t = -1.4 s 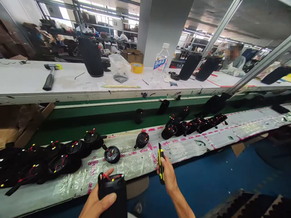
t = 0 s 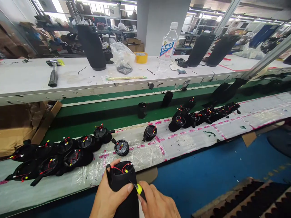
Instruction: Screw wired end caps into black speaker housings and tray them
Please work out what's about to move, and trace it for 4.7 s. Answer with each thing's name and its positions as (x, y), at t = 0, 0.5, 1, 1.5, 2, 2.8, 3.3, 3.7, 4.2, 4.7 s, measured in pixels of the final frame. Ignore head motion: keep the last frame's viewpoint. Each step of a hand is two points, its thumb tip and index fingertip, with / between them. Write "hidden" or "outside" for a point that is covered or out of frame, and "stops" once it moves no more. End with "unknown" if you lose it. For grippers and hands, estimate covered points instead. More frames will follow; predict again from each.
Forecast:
black speaker housing with wires: (124, 189) (122, 190) (123, 192) (123, 193) (123, 193) (120, 194) (120, 193) (117, 193) (118, 196) (120, 197)
yellow and black utility knife: (141, 193) (138, 194) (137, 195) (137, 195) (137, 195) (136, 196) (135, 195) (133, 197) (131, 192) (134, 192)
left hand: (131, 180)/(119, 161) (127, 182)/(116, 164) (126, 178)/(119, 162) (127, 179)/(118, 162) (126, 179)/(118, 162) (126, 183)/(114, 165) (125, 183)/(113, 164) (118, 173)/(114, 160) (120, 179)/(113, 160) (121, 180)/(116, 161)
right hand: (142, 196)/(140, 184) (140, 195)/(140, 186) (136, 200)/(136, 187) (138, 199)/(137, 187) (138, 200)/(137, 188) (140, 197)/(138, 187) (142, 199)/(137, 186) (134, 194)/(133, 179) (134, 196)/(132, 181) (138, 196)/(134, 182)

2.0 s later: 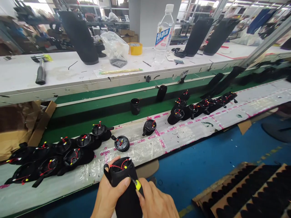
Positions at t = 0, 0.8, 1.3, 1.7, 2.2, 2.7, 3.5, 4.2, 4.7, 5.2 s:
black speaker housing with wires: (126, 188) (123, 188) (122, 188) (119, 188) (121, 191) (122, 191) (124, 192) (119, 188) (122, 183) (120, 188)
yellow and black utility knife: (140, 188) (138, 189) (137, 188) (136, 190) (134, 186) (137, 186) (141, 185) (164, 175) (142, 179) (143, 188)
left hand: (128, 174)/(119, 158) (128, 178)/(114, 161) (126, 178)/(114, 161) (118, 169)/(114, 156) (121, 174)/(114, 157) (123, 175)/(117, 158) (129, 178)/(119, 157) (117, 167)/(118, 155) (112, 163)/(117, 150) (115, 171)/(123, 164)
right hand: (140, 193)/(140, 181) (143, 190)/(140, 181) (145, 191)/(139, 179) (137, 187)/(135, 173) (137, 189)/(133, 175) (140, 189)/(136, 176) (154, 189)/(142, 173) (155, 176)/(150, 166) (134, 200)/(130, 178) (143, 192)/(139, 183)

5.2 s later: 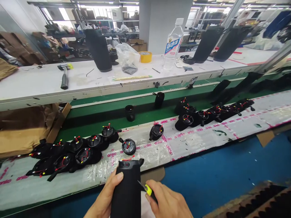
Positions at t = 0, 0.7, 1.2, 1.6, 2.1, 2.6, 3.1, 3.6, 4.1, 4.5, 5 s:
black speaker housing with wires: (127, 190) (128, 197) (129, 197) (128, 200) (131, 199) (130, 200) (131, 200) (132, 197) (130, 196) (127, 192) (110, 160)
yellow and black utility knife: (150, 193) (148, 185) (150, 187) (150, 187) (151, 182) (151, 186) (152, 188) (155, 182) (151, 184) (147, 183) (153, 161)
left hand: (123, 173)/(129, 167) (128, 183)/(134, 163) (132, 190)/(135, 164) (134, 194)/(134, 166) (129, 188)/(138, 168) (131, 192)/(135, 164) (138, 195)/(138, 167) (134, 187)/(137, 164) (137, 189)/(137, 164) (136, 188)/(132, 160) (116, 162)/(105, 152)
right hand: (151, 197)/(146, 187) (159, 188)/(147, 179) (160, 190)/(152, 180) (161, 190)/(156, 189) (147, 187)/(152, 184) (148, 190)/(153, 190) (156, 190)/(154, 191) (151, 185)/(152, 185) (150, 186)/(150, 185) (145, 186)/(147, 188) (127, 155)/(128, 137)

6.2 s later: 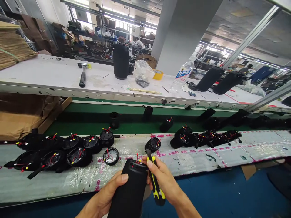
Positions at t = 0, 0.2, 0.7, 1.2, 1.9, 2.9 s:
black speaker housing with wires: (129, 191) (128, 193) (137, 157) (134, 149) (139, 147) hidden
black speaker housing with wires: (153, 145) (153, 145) (152, 145) hidden hidden (155, 138)
yellow and black utility knife: (156, 180) (155, 182) (157, 142) (159, 141) (161, 141) hidden
left hand: (128, 175)/(140, 172) (127, 174)/(141, 184) (139, 162)/(133, 150) (134, 153)/(131, 140) (133, 152)/(137, 146) unknown
right hand: (148, 160)/(142, 161) (147, 161)/(142, 163) (150, 146)/(156, 136) unknown

